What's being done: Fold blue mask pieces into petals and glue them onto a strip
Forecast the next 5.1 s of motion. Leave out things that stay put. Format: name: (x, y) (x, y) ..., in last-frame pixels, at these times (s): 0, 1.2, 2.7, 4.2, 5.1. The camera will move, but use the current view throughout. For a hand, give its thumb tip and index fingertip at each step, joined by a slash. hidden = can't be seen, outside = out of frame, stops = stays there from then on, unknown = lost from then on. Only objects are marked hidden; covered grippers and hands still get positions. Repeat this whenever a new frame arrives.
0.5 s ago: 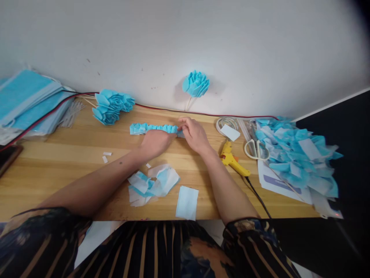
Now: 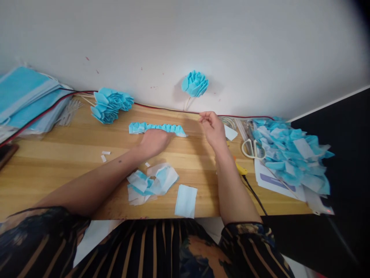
right hand: (203, 120)/(198, 117) (189, 134)/(188, 138) (180, 126)/(180, 135) (187, 130)/(183, 117) (189, 129)/(189, 109)

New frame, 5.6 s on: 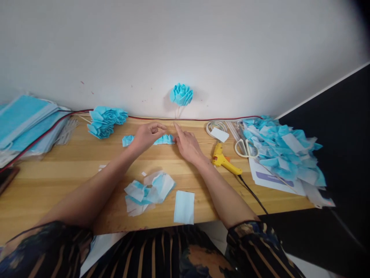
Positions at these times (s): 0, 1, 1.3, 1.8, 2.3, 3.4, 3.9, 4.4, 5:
left hand: (165, 130)/(165, 131) (170, 137)/(176, 130) (170, 136)/(177, 129) (172, 131)/(174, 124) (171, 132)/(174, 116) (157, 151)/(160, 156) (165, 149)/(170, 145) (157, 142)/(162, 139) (158, 145)/(164, 141)
right hand: (179, 138)/(174, 122) (180, 139)/(175, 123) (189, 130)/(188, 114) (208, 120)/(202, 134) (204, 137)/(205, 140) (189, 149)/(185, 137) (181, 168)/(177, 151) (177, 160)/(177, 143) (186, 174)/(183, 154)

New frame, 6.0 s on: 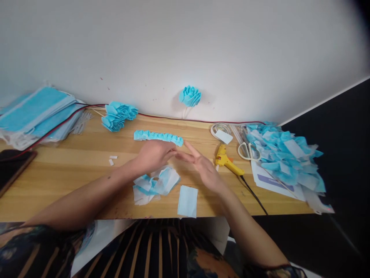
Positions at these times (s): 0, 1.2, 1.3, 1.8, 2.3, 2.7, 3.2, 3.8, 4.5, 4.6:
left hand: (174, 152)/(174, 154) (176, 147)/(172, 152) (173, 142)/(167, 150) (181, 150)/(181, 157) (181, 154)/(175, 156) (174, 137)/(165, 143) (126, 115)/(110, 135) (148, 165)/(150, 167) (116, 152)/(109, 152) (117, 153)/(111, 152)
right hand: (198, 155)/(184, 139) (208, 130)/(182, 127) (201, 134)/(183, 126) (176, 153)/(179, 129) (175, 155)/(175, 136) (186, 147)/(185, 138) (194, 138)/(192, 148) (178, 148)/(180, 150) (177, 149)/(177, 152) (176, 151)/(177, 148)

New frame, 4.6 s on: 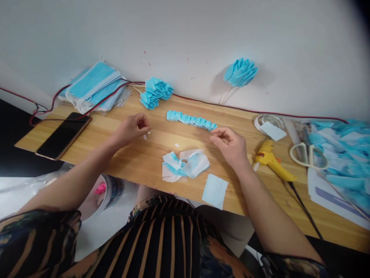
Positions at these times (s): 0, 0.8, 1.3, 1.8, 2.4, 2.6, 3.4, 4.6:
crumpled blue and white mask scraps: (185, 164) (185, 164) (185, 164) (185, 164) (185, 166) (204, 160) stops
tiny white offcut: (177, 145) (177, 145) (177, 145) (177, 145) (177, 145) (177, 145) (146, 135) (146, 132)
left hand: (151, 129)/(146, 127) (151, 120)/(150, 126) (148, 122)/(142, 125) (137, 122)/(135, 127) (144, 124)/(137, 124) (144, 124)/(140, 126) (130, 108)/(128, 125) (141, 126)/(137, 127)
right hand: (211, 136)/(212, 134) (207, 139)/(205, 137) (159, 123)/(159, 117) (153, 116)/(159, 122) (165, 183)/(159, 175) (186, 168)/(183, 167) (148, 157)/(149, 133) (179, 109)/(162, 114)

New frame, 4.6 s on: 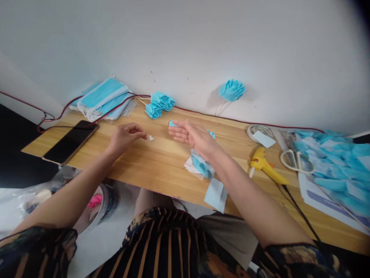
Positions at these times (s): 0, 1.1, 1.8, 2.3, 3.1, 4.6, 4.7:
left hand: (147, 133)/(143, 134) (151, 140)/(160, 135) (138, 131)/(135, 129) (154, 130)/(157, 134) (163, 134)/(163, 137) (198, 136)/(192, 147) (198, 135)/(192, 148)
right hand: (184, 118)/(168, 122) (155, 135)/(159, 134) (149, 124)/(155, 134) (165, 125)/(159, 130) (166, 143)/(158, 134) (207, 143)/(193, 142) (207, 143)/(193, 142)

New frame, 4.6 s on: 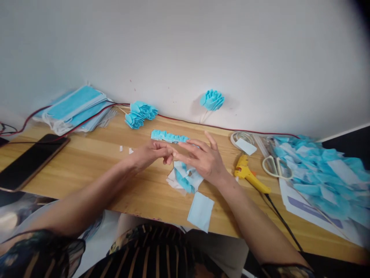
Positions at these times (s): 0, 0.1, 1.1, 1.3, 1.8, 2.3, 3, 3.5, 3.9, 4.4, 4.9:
left hand: (176, 151)/(170, 162) (176, 150)/(170, 164) (177, 149)/(178, 159) (177, 148)/(181, 160) (181, 153)/(186, 158) (182, 161)/(184, 159) (184, 161)/(185, 154) (176, 149)/(174, 153) (122, 138)/(116, 148) (116, 145)/(121, 133) (53, 154)/(65, 152)
right hand: (188, 156)/(172, 156) (189, 156)/(173, 156) (189, 156)/(180, 151) (184, 159)/(181, 154) (190, 156)/(190, 161) (181, 160)/(182, 162) (187, 154)/(184, 160) (188, 157)/(177, 163) (202, 143)/(193, 145) (200, 145)/(193, 149) (199, 145)/(192, 150)

